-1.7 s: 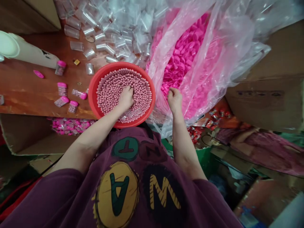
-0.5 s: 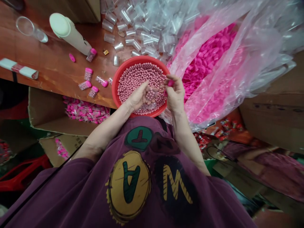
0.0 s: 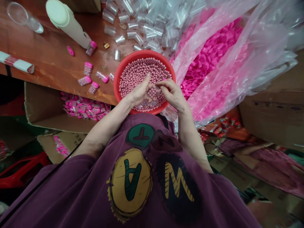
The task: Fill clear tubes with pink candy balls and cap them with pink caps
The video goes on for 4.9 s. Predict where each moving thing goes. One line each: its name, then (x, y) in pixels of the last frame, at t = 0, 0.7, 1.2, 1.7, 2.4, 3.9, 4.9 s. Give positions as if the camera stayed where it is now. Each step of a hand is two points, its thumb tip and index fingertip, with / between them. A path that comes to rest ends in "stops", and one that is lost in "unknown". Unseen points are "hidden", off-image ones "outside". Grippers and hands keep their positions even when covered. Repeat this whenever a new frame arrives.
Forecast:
clear plastic tube: (153, 93) (152, 95) (153, 97) (148, 93) (147, 93) (154, 98) (150, 100)
pink cap: (172, 81) (168, 84) (161, 82) (152, 87) (154, 93) (154, 91) (151, 92)
left hand: (153, 67)/(161, 80) (157, 78)/(159, 90) (159, 93)/(156, 93) (150, 95)/(150, 95) (151, 92)/(151, 88) (159, 91)/(157, 93) (156, 90)/(153, 96)
right hand: (158, 86)/(155, 86) (161, 83)/(159, 77) (161, 85)/(164, 70) (151, 94)/(150, 84) (160, 89)/(155, 89) (159, 95)/(154, 90) (145, 102)/(148, 91)

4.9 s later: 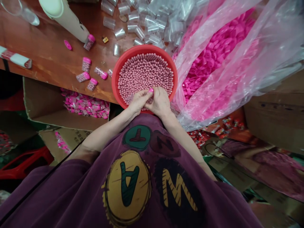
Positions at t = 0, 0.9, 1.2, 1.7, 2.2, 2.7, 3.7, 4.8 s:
clear plastic tube: (150, 98) (93, 82) (100, 79) stops
pink cap: (151, 91) (93, 76) (95, 75) stops
clear plastic tube: hidden (136, 100) (134, 92) (137, 87) (142, 85) (147, 83) hidden (147, 94)
left hand: (156, 88)/(153, 94) (99, 75)/(107, 79) (123, 88)/(124, 81) (138, 90)/(140, 84) (144, 84)/(146, 84) (150, 90)/(150, 80) unknown
right hand: (145, 100)/(148, 89) (133, 104)/(134, 94) (131, 96)/(132, 87) (140, 88)/(137, 84) (150, 99)/(146, 96) (158, 92)/(154, 88) (151, 88)/(147, 82) (189, 88)/(186, 85)

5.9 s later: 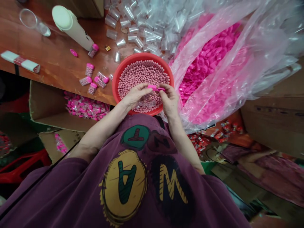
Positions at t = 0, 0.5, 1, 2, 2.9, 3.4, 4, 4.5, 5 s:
clear plastic tube: (148, 94) (152, 95) (151, 97) (153, 99) (117, 76) (99, 64) stops
pink cap: (154, 87) (157, 87) (152, 91) (154, 92) (120, 72) (105, 63) stops
clear plastic tube: hidden hidden hidden hidden hidden (122, 44) (135, 81) (139, 82) (139, 82)
left hand: (154, 89)/(152, 87) (156, 91)/(153, 91) (158, 92)/(154, 95) (160, 92)/(155, 98) unknown
right hand: (160, 89)/(160, 84) (158, 91)/(157, 83) (156, 93)/(151, 90) (147, 102)/(152, 89) (158, 97)/(157, 91) (158, 86)/(159, 82) (147, 105)/(147, 101) (144, 97)/(143, 96) (152, 92)/(149, 90)

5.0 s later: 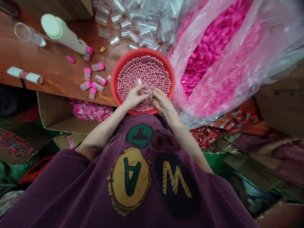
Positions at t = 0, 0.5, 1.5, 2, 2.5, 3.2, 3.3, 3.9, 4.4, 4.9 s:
clear plastic tube: (147, 91) (144, 89) (148, 88) (146, 94) (148, 94) (138, 90) (138, 90) (141, 95) (149, 97) (160, 92)
left hand: (148, 96)/(148, 87) (146, 92)/(147, 88) (147, 92)/(152, 84) (149, 81)/(153, 85) (148, 81)/(155, 92) (140, 77)/(143, 84) (139, 77)/(143, 83) (142, 90)/(143, 91) (155, 91)/(153, 92) (166, 92)/(163, 88)
right hand: (151, 90)/(149, 88) (152, 91)/(153, 92) (156, 95)/(152, 95) (150, 90)/(145, 88) (151, 91)/(147, 84) (152, 98)/(149, 94) (151, 98)/(148, 94) (170, 86)/(168, 83) (187, 82)/(190, 78) (179, 83)/(178, 79)

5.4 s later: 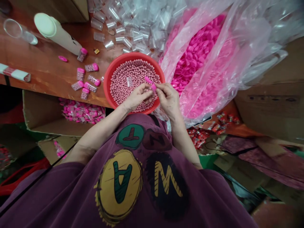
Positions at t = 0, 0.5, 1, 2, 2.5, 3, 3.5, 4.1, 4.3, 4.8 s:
clear plastic tube: (149, 94) (149, 100) (149, 101) (146, 99) (139, 104) (120, 97) (99, 90) stops
pink cap: (152, 84) (154, 93) (153, 94) (148, 93) (139, 99) (120, 93) (100, 85) stops
clear plastic tube: hidden hidden hidden hidden (135, 95) (136, 94) (137, 92) (141, 90) (137, 89) (134, 94)
left hand: (155, 91)/(152, 89) (159, 96)/(154, 98) (156, 96)/(151, 99) (150, 98)/(149, 95) (140, 101)/(141, 103) unknown
right hand: (155, 88)/(151, 86) (160, 88)/(151, 88) (164, 77)/(151, 78) (143, 103)/(143, 87) (134, 106)/(137, 100) (134, 97)/(136, 91) (138, 100)/(139, 95) (149, 97)/(148, 95) (150, 90)/(147, 87) (140, 94)/(137, 93)

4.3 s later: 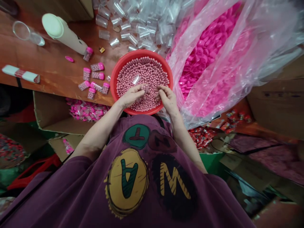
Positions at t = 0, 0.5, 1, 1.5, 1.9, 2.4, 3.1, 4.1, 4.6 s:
clear plastic tube: (144, 89) (141, 94) (144, 97) (147, 97) (148, 97) (149, 94) (157, 92) (156, 100) (155, 96)
pink cap: hidden hidden hidden hidden hidden hidden (180, 80) (158, 93) (166, 84)
left hand: (147, 92)/(150, 87) (143, 79)/(148, 89) (144, 78)/(150, 93) (149, 78)/(152, 96) (151, 83)/(152, 93) (153, 89)/(153, 92) (163, 91)/(161, 88) (161, 103)/(160, 98) (159, 99)/(158, 93)
right hand: (158, 90)/(154, 86) (147, 94)/(144, 93) (146, 95)/(146, 95) (149, 93)/(147, 91) (153, 92)/(152, 90) (183, 85)/(180, 83) (183, 85)/(183, 81) (159, 95)/(159, 92) (165, 91)/(164, 86)

